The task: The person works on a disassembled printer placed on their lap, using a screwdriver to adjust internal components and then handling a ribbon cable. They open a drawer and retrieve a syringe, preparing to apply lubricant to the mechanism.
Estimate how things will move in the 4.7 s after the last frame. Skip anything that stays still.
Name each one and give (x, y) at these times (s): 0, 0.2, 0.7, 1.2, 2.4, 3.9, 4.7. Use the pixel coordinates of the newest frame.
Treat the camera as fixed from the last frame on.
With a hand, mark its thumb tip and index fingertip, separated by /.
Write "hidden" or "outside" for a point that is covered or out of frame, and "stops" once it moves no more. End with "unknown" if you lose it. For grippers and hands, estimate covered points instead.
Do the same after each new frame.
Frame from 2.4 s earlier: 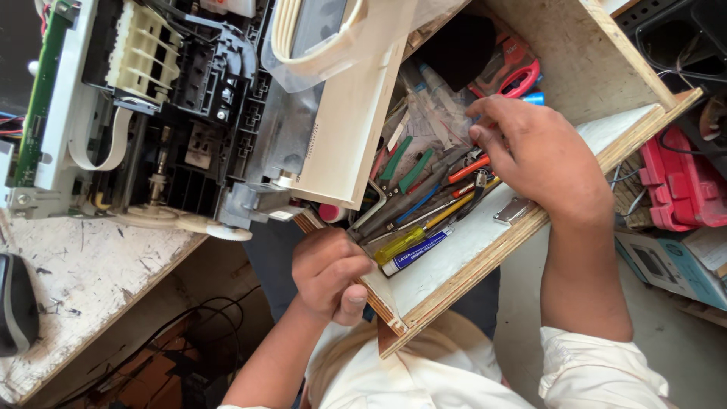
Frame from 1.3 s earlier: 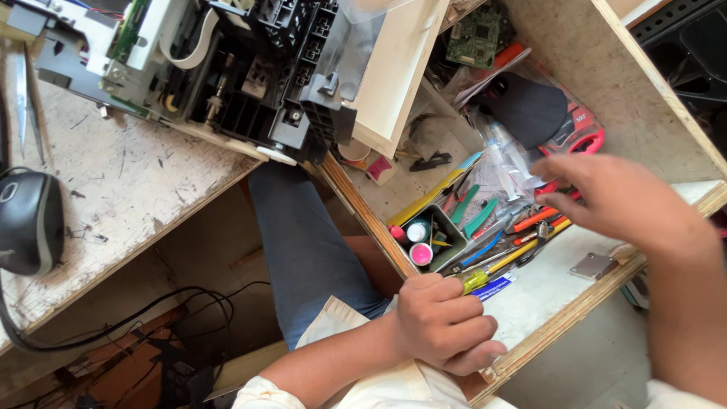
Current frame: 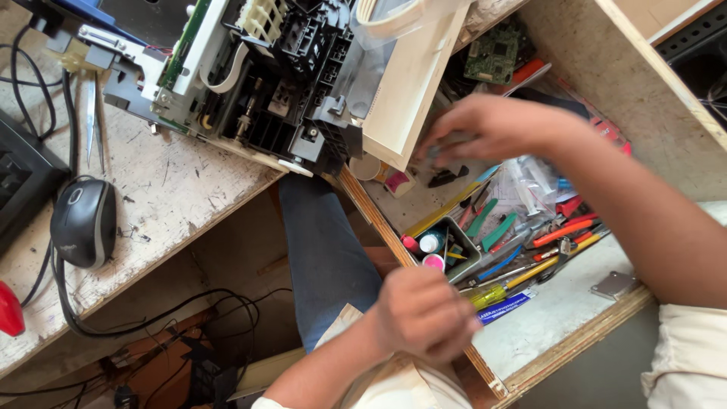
clear plastic syringe: (437, 149) (471, 159) (471, 132) (476, 153) (468, 163) (492, 159) (317, 178)
left hand: (479, 314)/(466, 310) (463, 224)/(452, 202) (484, 146)/(497, 154) (482, 143)/(485, 158) (473, 139)/(482, 165) (498, 158)/(499, 172) (313, 198)/(345, 176)
right hand: (442, 167)/(427, 156) (480, 155)/(458, 146) (492, 174)/(516, 162) (479, 211)/(478, 208) (467, 238)/(463, 240) (499, 211)/(499, 215) (449, 167)/(429, 146)

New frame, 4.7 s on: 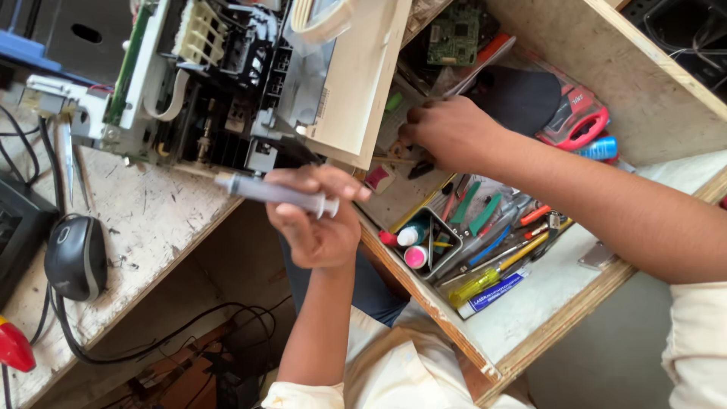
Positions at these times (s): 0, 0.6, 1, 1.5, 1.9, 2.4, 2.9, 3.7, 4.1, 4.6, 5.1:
clear plastic syringe: (282, 194) (345, 181) (392, 175) (353, 169) (387, 161) (404, 154) (405, 159) (397, 155) (399, 152) stops
thin brownish tube: hidden hidden hidden hidden (460, 103) (460, 58) (473, 74) (462, 76) (463, 81) (462, 69) (461, 70)
left hand: (279, 215)/(311, 189) (340, 201)/(371, 181) (394, 189)/(416, 175) (353, 181)/(381, 160) (394, 169)/(410, 148) (407, 169)/(422, 168) (407, 171)/(418, 176) (399, 162)/(403, 174) stops
right hand: (428, 164)/(405, 145) (392, 173)/(377, 153) (384, 164)/(382, 147) (410, 166)/(414, 145) (467, 134)/(461, 134) (440, 96)/(440, 80) (435, 101)/(444, 83) (428, 102)/(419, 91) (425, 102)/(418, 94) stops

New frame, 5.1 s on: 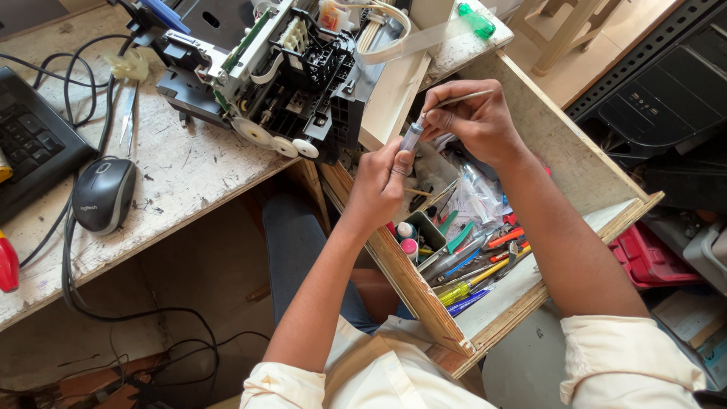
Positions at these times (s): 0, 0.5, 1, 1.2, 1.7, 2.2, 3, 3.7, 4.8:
clear plastic syringe: (409, 142) (409, 142) (412, 144) (416, 146) (423, 152) (422, 149) (403, 195) (442, 96) (436, 91)
thin brownish tube: (459, 99) (462, 102) (462, 103) (463, 104) (471, 114) (468, 116) (438, 146) hidden (438, 9)
left hand: (410, 146)/(407, 162) (408, 146)/(405, 164) (411, 149)/(406, 164) (414, 151)/(406, 163) (420, 156)/(411, 169) (419, 154)/(409, 171) (413, 196)/(420, 195) (444, 94)/(460, 99) (428, 86)/(456, 106)
right hand: (429, 114)/(426, 109) (433, 118)/(430, 112) (434, 121)/(431, 115) (437, 126)/(433, 121) (440, 140)/(437, 132) (443, 135)/(437, 124) (428, 192)/(417, 180) (467, 88)/(464, 78) (439, 142)/(432, 135)

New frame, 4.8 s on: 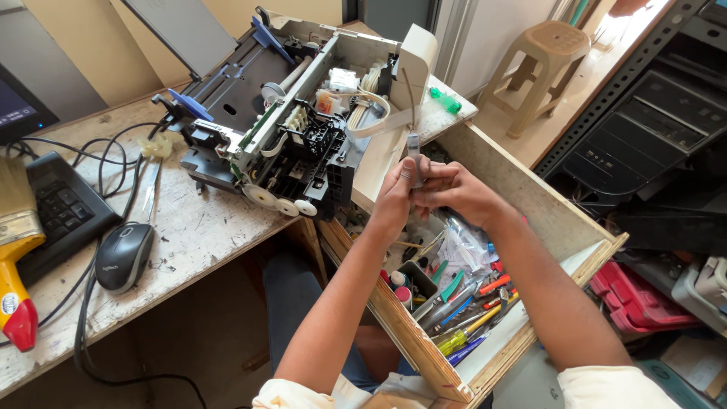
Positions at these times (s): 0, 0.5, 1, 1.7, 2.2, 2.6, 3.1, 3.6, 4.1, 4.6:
wooden drawer: (466, 261) (466, 261) (466, 261) (466, 261) (466, 261) (466, 261) (466, 261) (466, 261) (466, 261) (427, 201)
clear plastic syringe: (415, 161) (417, 166) (425, 171) (426, 177) (424, 179) (431, 181) (423, 183) (431, 178) (466, 157) (484, 120)
thin brownish tube: (410, 100) (417, 100) (429, 105) (428, 112) (423, 109) (433, 121) (424, 118) (447, 136) (433, 138) (488, 71)
left hand: (407, 157)/(432, 172) (409, 161)/(434, 173) (418, 165)/(445, 168) (424, 175)/(447, 174) (427, 177)/(444, 177) (436, 179)/(441, 184) (428, 176)/(440, 174) (432, 179)/(438, 180) outside/(512, 354) (395, 286)/(384, 245)
right hand: (421, 202)/(415, 196) (424, 212)/(417, 205) (426, 222)/(420, 219) (430, 218)/(425, 219) (429, 227)/(432, 224) (434, 217)/(432, 212) (422, 236)/(421, 237) (427, 199)/(427, 203) (472, 170)/(471, 166) (477, 149)/(468, 163)

